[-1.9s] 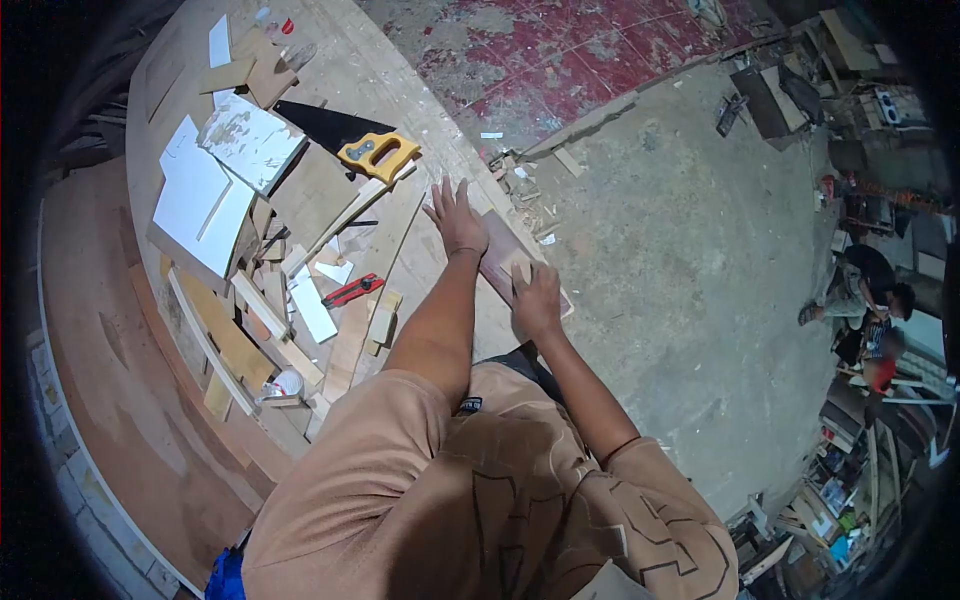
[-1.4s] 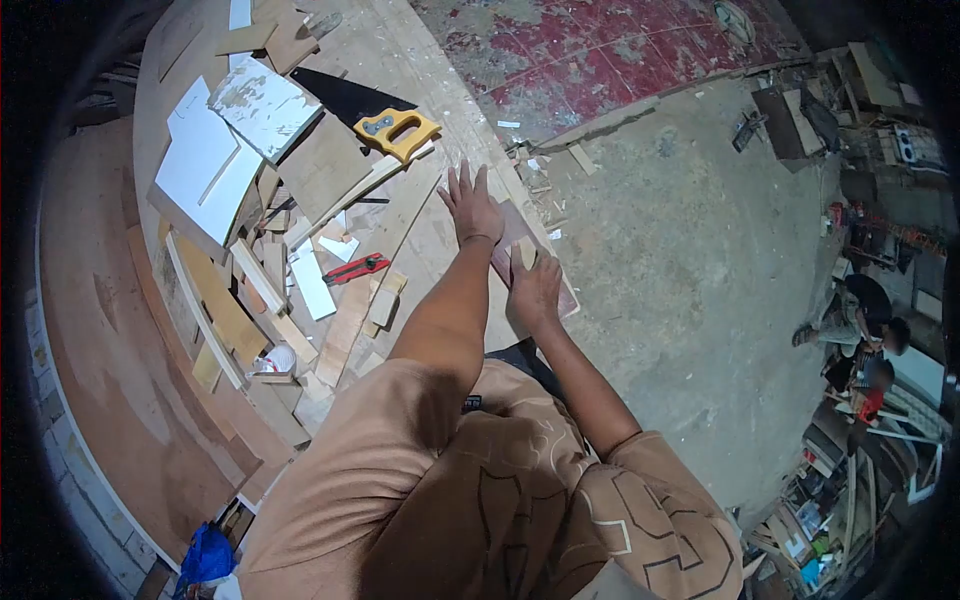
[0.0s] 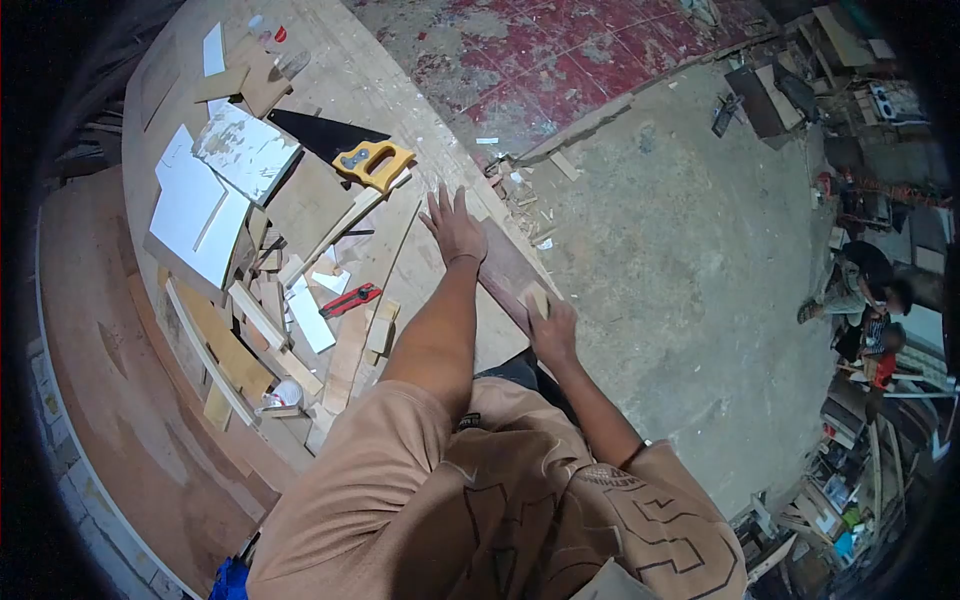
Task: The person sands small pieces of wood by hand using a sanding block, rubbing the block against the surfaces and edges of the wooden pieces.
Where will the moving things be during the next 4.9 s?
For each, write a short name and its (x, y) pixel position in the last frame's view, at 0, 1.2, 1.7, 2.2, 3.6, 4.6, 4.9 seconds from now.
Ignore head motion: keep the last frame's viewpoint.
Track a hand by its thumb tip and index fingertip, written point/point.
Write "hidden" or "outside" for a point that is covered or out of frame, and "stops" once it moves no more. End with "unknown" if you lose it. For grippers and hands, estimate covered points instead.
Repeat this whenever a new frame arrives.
small thin plywood piece: (535, 298) (545, 309) (517, 271) (506, 257) (552, 317) (522, 276) (524, 276)
right hand: (535, 319)/(528, 293) (539, 327)/(535, 303) (517, 293)/(512, 266) (507, 281)/(500, 253) (548, 340)/(544, 313) (521, 299)/(516, 273) (518, 296)/(518, 271)

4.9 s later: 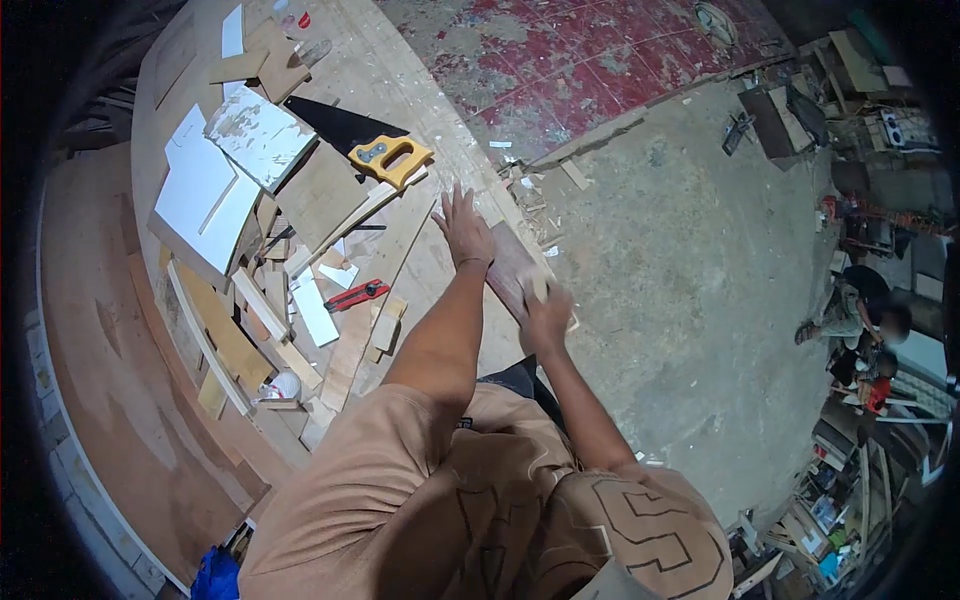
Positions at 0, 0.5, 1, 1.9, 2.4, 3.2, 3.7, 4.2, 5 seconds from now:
wooden sanding block with reddish sandpaper: (519, 277) (522, 284) (524, 284) (537, 287) (517, 282) (527, 285) (526, 282) (532, 310) (532, 310)
small thin plywood piece: (534, 282) (557, 309) (562, 318) (511, 234) (536, 279) (507, 211) (559, 231) (519, 268) (502, 277)
left hand: (478, 217)/(470, 190) (480, 214)/(470, 190) (480, 214)/(469, 190) (477, 215)/(469, 189) (475, 220)/(469, 190) (475, 218)/(469, 190) (489, 207)/(479, 189) (518, 280)/(509, 274) (496, 287)/(487, 282)
right hand: (527, 302)/(529, 277) (550, 324)/(552, 305) (552, 335)/(551, 312) (503, 250)/(501, 233) (528, 294)/(535, 278) (503, 228)/(508, 207) (580, 233)/(559, 218) (528, 291)/(516, 268) (516, 292)/(502, 281)

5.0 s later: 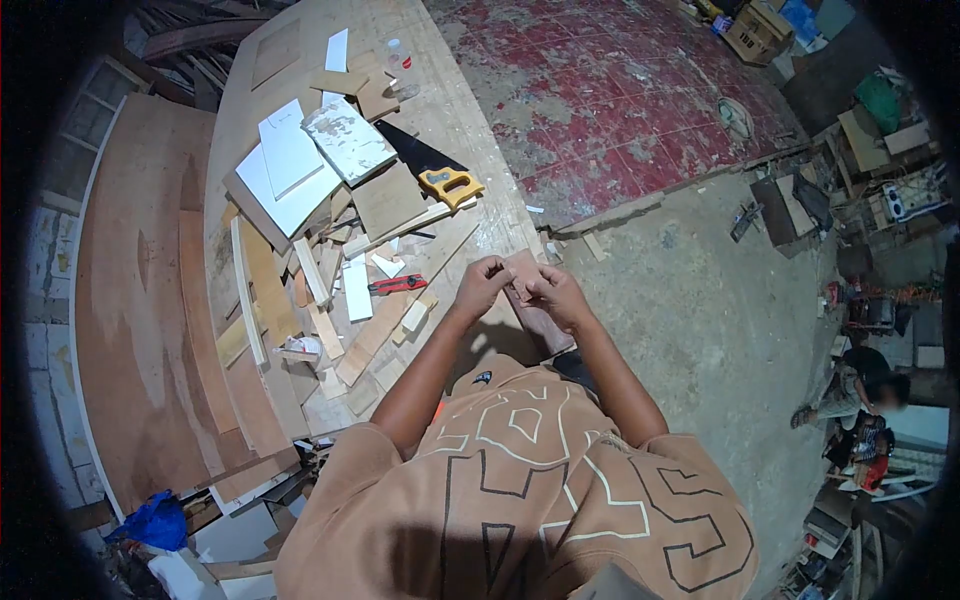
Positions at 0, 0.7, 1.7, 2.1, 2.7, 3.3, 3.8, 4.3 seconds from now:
wooden sanding block with reddish sandpaper: (540, 316) (540, 316) (540, 316) (540, 316) (532, 297) (539, 294) (576, 260) (549, 273)
small thin plywood piece: (522, 271) (516, 273) (512, 284) (506, 287) (488, 281) (474, 288) (475, 286) (480, 281)
left hand: (516, 279)/(510, 276) (504, 283)/(505, 270) (506, 286)/(504, 289) (510, 286)/(508, 279) (499, 289)/(496, 276) (482, 287)/(481, 277) (485, 285)/(482, 277) (477, 276)/(484, 271)
right hand: (530, 281)/(521, 274) (540, 272)/(537, 264) (527, 277)/(524, 266) (524, 273)/(519, 271) (537, 310)/(565, 272) (548, 335)/(571, 302) (590, 267)/(580, 284) (554, 315)/(579, 292)

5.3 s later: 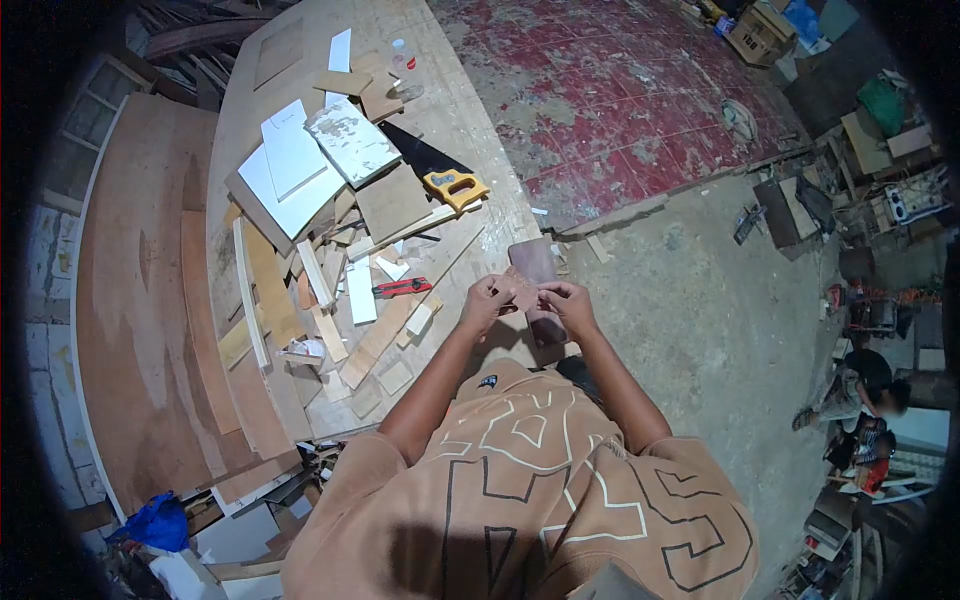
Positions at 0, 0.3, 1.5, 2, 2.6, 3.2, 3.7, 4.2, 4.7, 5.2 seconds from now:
small thin plywood piece: (516, 289) (520, 294) (529, 294) (529, 284) (527, 286) (537, 286) (550, 287) (551, 315) (554, 329) (534, 268)
left hand: (512, 289)/(512, 283) (513, 297)/(508, 285) (511, 291)/(509, 272) (507, 285)/(509, 265) (506, 289)/(508, 268) (520, 287)/(520, 285) (537, 302)/(518, 251) (532, 319)/(521, 249) stops
right hand: (541, 293)/(538, 288) (543, 293)/(539, 288) (535, 297)/(540, 292) (544, 300)/(548, 296) (541, 306)/(551, 305) (542, 285)/(546, 275) (544, 287)/(550, 277) (547, 314)/(552, 309) (550, 330)/(552, 318) (532, 270)/(540, 270)

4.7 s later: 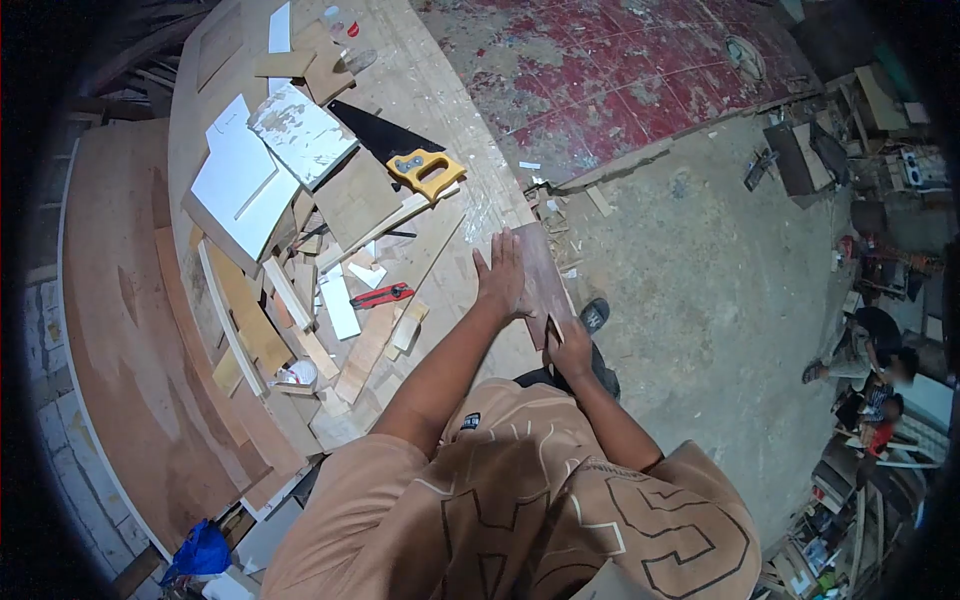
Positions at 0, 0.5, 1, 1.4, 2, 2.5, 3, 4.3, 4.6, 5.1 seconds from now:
wooden sanding block with reddish sandpaper: (540, 283) (540, 293) (540, 283) (544, 287) (543, 285) (542, 284) (545, 293) (546, 313) stops
small thin plywood piece: (555, 328) (528, 259) (545, 299) (560, 339) (563, 338) (560, 330) (542, 203) (551, 276) (553, 272) (558, 269)
left hand: (529, 317)/(512, 238) (531, 318)/(514, 236) (525, 314)/(513, 237) (531, 320)/(513, 238) (531, 318)/(514, 237) (529, 317)/(513, 238) (533, 306)/(514, 241) (534, 266)/(537, 246) (536, 270)/(539, 260) (531, 281)/(530, 265)
right hand: (550, 330)/(553, 317) (526, 262)/(535, 260) (537, 301)/(545, 296) (550, 338)/(556, 331) (552, 333)/(557, 325) (550, 329)/(557, 324) (527, 209)/(531, 214) (563, 269)/(564, 269) (546, 280)/(549, 270) (560, 272)/(559, 265)

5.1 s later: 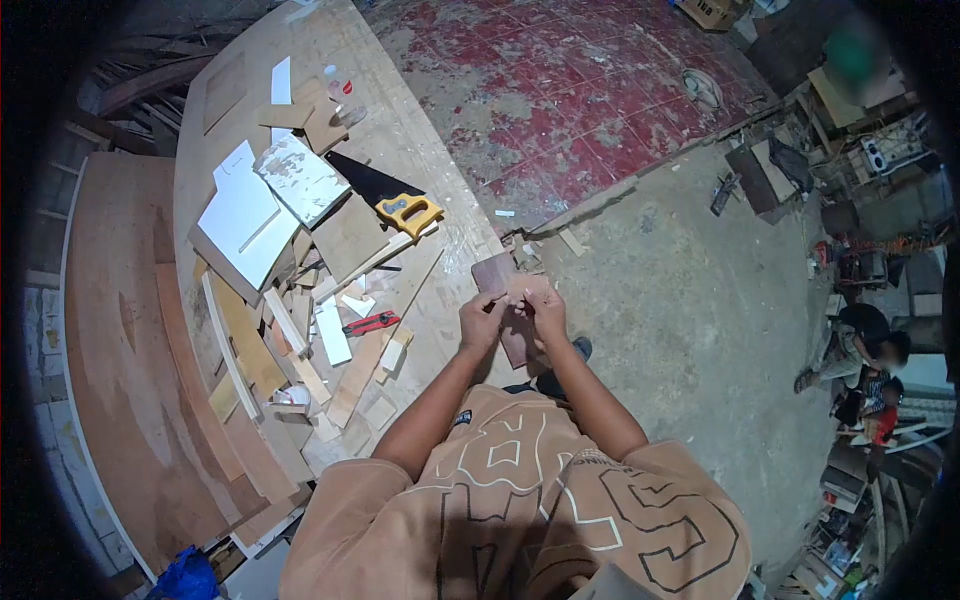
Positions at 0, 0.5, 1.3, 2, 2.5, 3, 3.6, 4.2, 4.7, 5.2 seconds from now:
wooden sanding block with reddish sandpaper: (509, 309) (509, 309) (509, 309) (503, 300) (531, 291) (574, 277) (583, 303) (598, 299) (591, 299) (583, 305)
small thin plywood piece: (525, 288) (521, 291) (507, 299) (461, 311) (469, 304) (490, 311) (516, 300) (530, 296) (521, 298) (522, 303)
left hand: (502, 300)/(501, 287) (501, 303)/(497, 289) (498, 304)/(496, 299) (461, 327)/(454, 309) (466, 319)/(455, 294) (493, 323)/(482, 300) (521, 314)/(506, 289) (523, 313)/(523, 285) (525, 314)/(511, 286) (523, 323)/(512, 285)
right hand: (526, 290)/(526, 284) (523, 292)/(524, 291) (519, 293)/(515, 293) (508, 345)/(541, 303) (555, 310)/(555, 294) (605, 311)/(570, 293) (585, 337)/(586, 304) (600, 316)/(578, 326) (591, 316)/(572, 310) (581, 319)/(568, 308)

